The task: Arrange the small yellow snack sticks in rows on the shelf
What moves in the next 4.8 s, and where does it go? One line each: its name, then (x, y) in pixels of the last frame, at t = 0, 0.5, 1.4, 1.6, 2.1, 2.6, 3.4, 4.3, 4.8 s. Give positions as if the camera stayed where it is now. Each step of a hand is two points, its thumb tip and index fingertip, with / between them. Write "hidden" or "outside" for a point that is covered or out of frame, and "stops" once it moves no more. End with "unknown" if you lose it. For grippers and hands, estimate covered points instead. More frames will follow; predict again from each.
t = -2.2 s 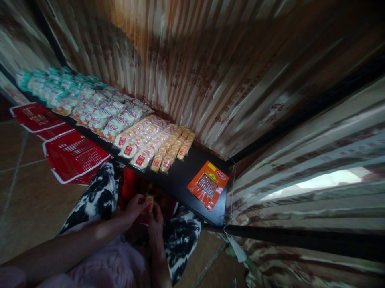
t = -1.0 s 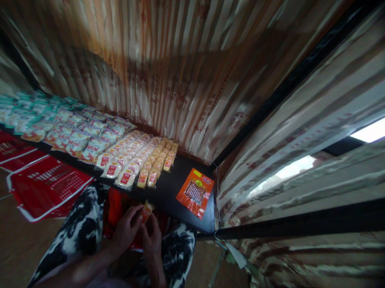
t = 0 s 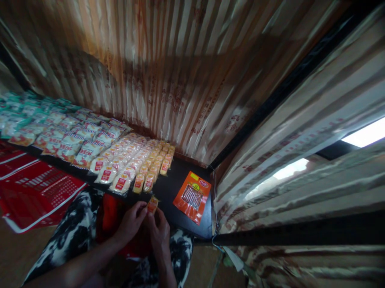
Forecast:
small yellow snack stick packet: (152, 206) (157, 200) (157, 196) (158, 193) (161, 189) (163, 183) (165, 174) stops
left hand: (147, 209)/(148, 207) (151, 204)/(153, 202) (153, 200)/(155, 196) (153, 200)/(155, 193) (153, 201)/(156, 188) (154, 198)/(160, 187) (160, 193)/(164, 179) stops
right hand: (151, 213)/(150, 207) (156, 207)/(158, 201) (158, 200)/(158, 196) (160, 199)/(161, 193) (161, 195)/(162, 191) (163, 186)/(163, 185) (166, 178)/(166, 175) stops

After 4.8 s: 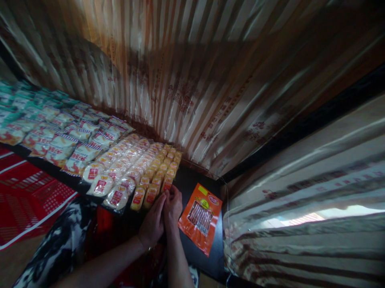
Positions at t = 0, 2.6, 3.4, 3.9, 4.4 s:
left hand: (162, 212)/(167, 196) (142, 241)/(146, 241) (142, 234)/(144, 244) (138, 245)/(140, 248) (132, 257)/(135, 257)

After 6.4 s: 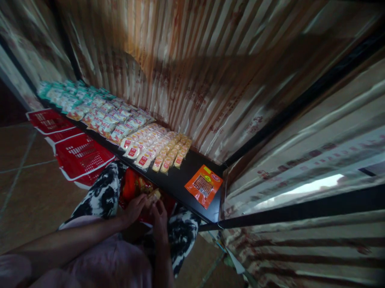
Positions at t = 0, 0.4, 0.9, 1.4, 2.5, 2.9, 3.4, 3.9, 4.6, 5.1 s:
small yellow snack stick packet: (153, 198) (157, 190) (164, 183) (168, 189) (174, 183) (175, 177) (175, 176) stops
left hand: (146, 199)/(149, 199) (147, 191)/(149, 191) (157, 180)/(160, 185) (161, 184)/(163, 189) (170, 187)/(167, 186) (171, 182)/(168, 179) (170, 179)/(168, 179) (170, 178)/(168, 178) stops

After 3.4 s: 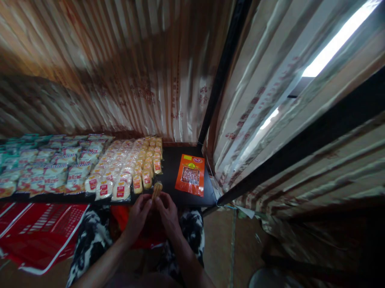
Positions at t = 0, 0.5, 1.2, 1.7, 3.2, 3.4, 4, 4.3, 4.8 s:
small yellow snack stick packet: (156, 191) (157, 189) (158, 190) (156, 188) (159, 184) (159, 180) (158, 172) stops
left hand: (152, 200)/(152, 198) (152, 197)/(153, 195) (154, 199)/(153, 196) (153, 197)/(151, 193) (154, 195)/(154, 190) (155, 194)/(156, 188) (154, 189)/(157, 181) (155, 188)/(160, 181) (156, 185)/(159, 176)
right hand: (157, 197)/(156, 195) (158, 195)/(157, 192) (159, 194)/(156, 192) (156, 193)/(154, 190) (160, 189)/(161, 184) (163, 186)/(163, 181) (163, 178)/(162, 173) (162, 175)/(162, 171) (161, 174)/(161, 169)

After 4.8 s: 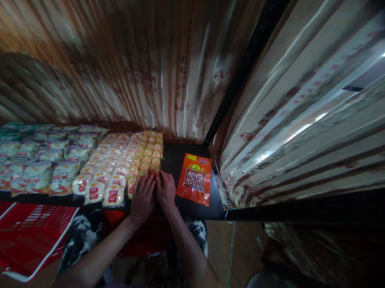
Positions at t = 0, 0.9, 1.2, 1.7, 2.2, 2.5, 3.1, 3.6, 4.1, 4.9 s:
right hand: (159, 178)/(159, 171) (162, 166)/(163, 159) (154, 167)/(159, 159) (158, 158)/(158, 151) (164, 151)/(165, 146) (161, 150)/(159, 146) (162, 144)/(161, 140) (166, 152)/(165, 147) (161, 183)/(160, 175) (161, 178)/(158, 177)

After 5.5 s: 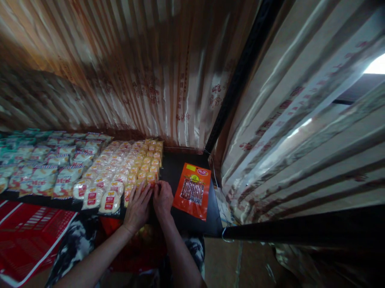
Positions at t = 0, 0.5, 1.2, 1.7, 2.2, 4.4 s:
left hand: (146, 201)/(154, 189) (146, 202)/(154, 189) (148, 202)/(154, 189) (147, 202)/(154, 189) (146, 202)/(154, 188) (147, 241)/(145, 247)
right hand: (159, 185)/(156, 185) (158, 186)/(156, 186) (156, 184)/(157, 174) (156, 175)/(159, 167) (158, 170)/(161, 162) unknown

